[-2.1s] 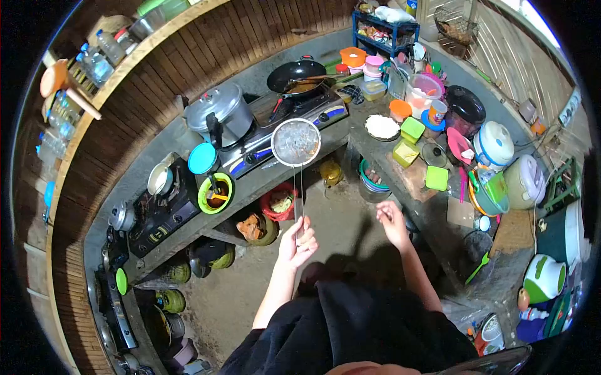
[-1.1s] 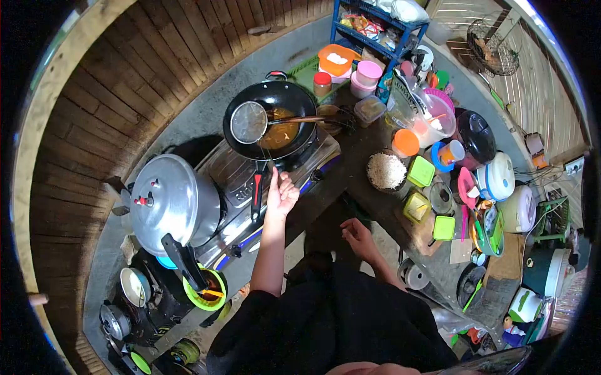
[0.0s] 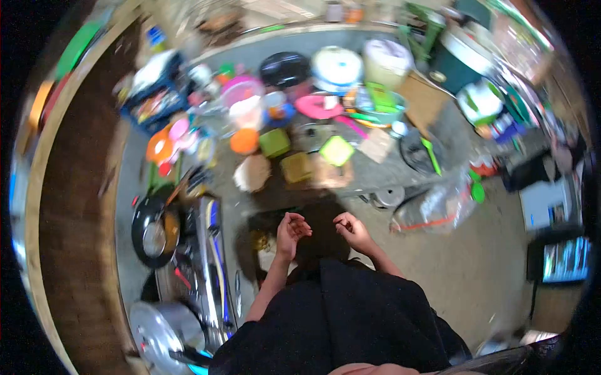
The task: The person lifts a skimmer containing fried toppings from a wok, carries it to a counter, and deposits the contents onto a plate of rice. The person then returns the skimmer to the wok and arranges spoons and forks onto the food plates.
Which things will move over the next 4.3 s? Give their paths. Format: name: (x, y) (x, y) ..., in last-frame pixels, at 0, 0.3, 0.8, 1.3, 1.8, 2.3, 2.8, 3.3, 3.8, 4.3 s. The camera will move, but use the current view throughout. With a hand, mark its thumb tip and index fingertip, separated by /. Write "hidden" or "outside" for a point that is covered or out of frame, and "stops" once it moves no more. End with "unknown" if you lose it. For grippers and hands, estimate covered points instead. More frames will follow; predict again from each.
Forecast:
left hand: (285, 212)/(301, 217) (414, 209)/(418, 220) (492, 235)/(489, 243) (539, 237)/(536, 243) (548, 229)/(546, 233) (552, 188)/(550, 192) (545, 156)/(545, 161) (546, 150)/(546, 153) (541, 130)/(540, 133) (538, 121)/(537, 120)
right hand: (337, 224)/(337, 220) (443, 244)/(443, 240) (492, 260)/(494, 257) (532, 274)/(532, 273) (548, 254)/(548, 253) (553, 207)/(553, 208) (552, 177)/(551, 180) (549, 150)/(549, 152) (543, 132)/(544, 134) (529, 105)/(529, 105)

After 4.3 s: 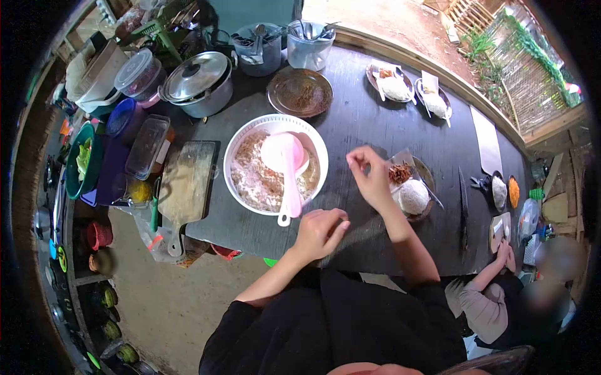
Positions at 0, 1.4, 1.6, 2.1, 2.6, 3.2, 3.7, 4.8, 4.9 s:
metal spoon: hidden hidden (362, 29) (423, 136) (471, 291) (451, 334) (449, 327) (409, 213) (409, 207)
left hand: (346, 222)/(343, 218) (355, 179)/(352, 170) (350, 176)/(349, 169) (378, 184)/(377, 164) (429, 297)/(429, 292) (419, 334)/(421, 331) (406, 324)/(405, 322) (364, 229)/(366, 233) (360, 225)/(361, 230)
right hand: (352, 157)/(352, 157) (348, 20)/(349, 18) (380, 13)/(382, 11) (456, 108)/(459, 105) (477, 276)/(492, 261) (426, 335)/(426, 329) (425, 322)/(425, 320) (411, 226)/(412, 222) (411, 221)/(412, 218)

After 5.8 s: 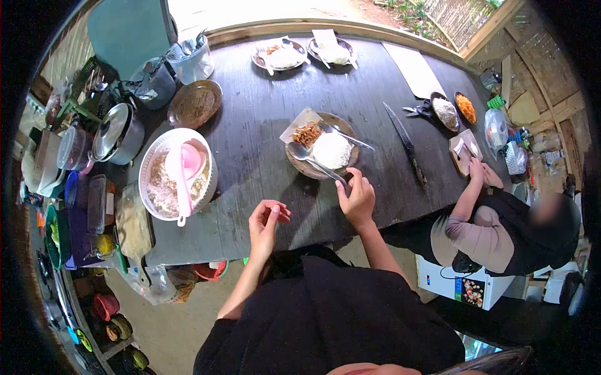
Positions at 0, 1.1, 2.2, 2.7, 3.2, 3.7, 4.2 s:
metal spoon: (313, 161) (333, 91) stops
brown plate with rice and fried topping: (323, 146) (325, 146) (344, 124) (344, 112) (343, 111) (351, 98) (348, 89)
left hand: (277, 203)/(283, 205) (316, 209)/(318, 201) (307, 173)/(311, 167) (289, 183)/(293, 180) (285, 180)/(291, 177) (271, 184)/(278, 182) (272, 184)/(277, 181)
right hand: (342, 180)/(350, 170) (350, 161)/(352, 162) (365, 142)/(364, 142) (379, 122)/(383, 120) (350, 134)/(340, 136) (356, 118)/(342, 117) (379, 120)/(378, 121)

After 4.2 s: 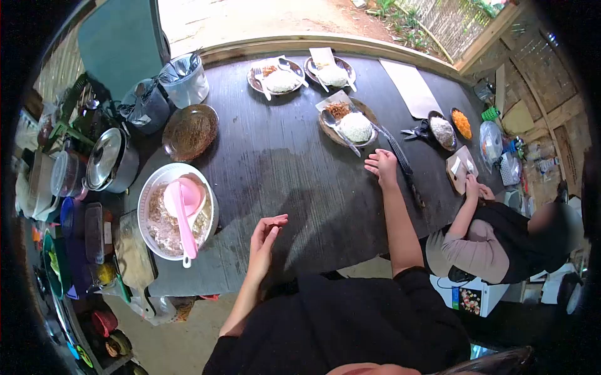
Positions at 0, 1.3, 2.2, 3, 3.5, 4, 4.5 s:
empty brown plate: (190, 132) (190, 132) (190, 132) (243, 167) (282, 194) stops
left hand: (277, 225)/(283, 221) (318, 234)/(321, 227) (242, 246)/(246, 241) (250, 251)/(255, 248) (312, 256)/(318, 251) (367, 295)/(369, 291) (332, 349)/(335, 343)
right hand: (380, 148)/(378, 148) (356, 139)/(352, 136) (217, 152)/(223, 151) (272, 173)/(278, 181) (341, 225)/(342, 229) (392, 268)/(390, 271) (374, 303)/(373, 303)

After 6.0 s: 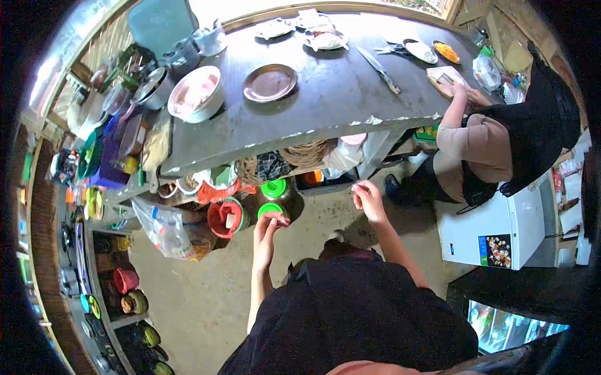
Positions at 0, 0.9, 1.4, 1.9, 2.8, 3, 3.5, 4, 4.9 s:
left hand: (274, 216)/(281, 214) (299, 86)/(303, 91) (318, 65)/(321, 69) (373, 95)/(373, 94) (357, 67)/(357, 65) (355, 66)/(355, 65) stops
right hand: (354, 183)/(354, 188) (366, 72)/(366, 73) (392, 43)/(393, 42) (389, 39)/(390, 38) (391, 35)/(390, 35) (391, 34)/(390, 33) (375, 32)/(381, 31) (376, 31)/(382, 32) (376, 26)/(374, 25)

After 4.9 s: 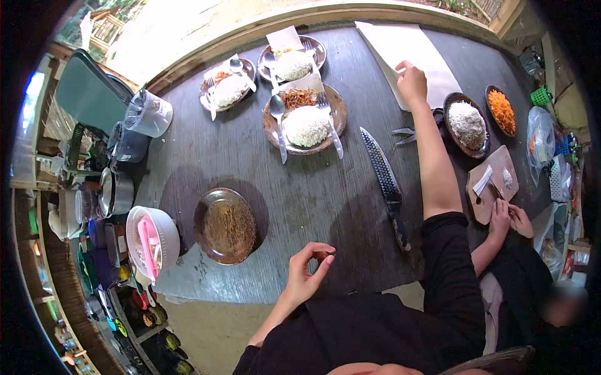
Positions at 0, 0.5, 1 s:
left hand: (331, 254)/(329, 248) (318, 268)/(314, 261) (318, 271)/(314, 263)
right hand: (403, 71)/(398, 68) (391, 85)/(393, 82) (384, 86)/(394, 80)

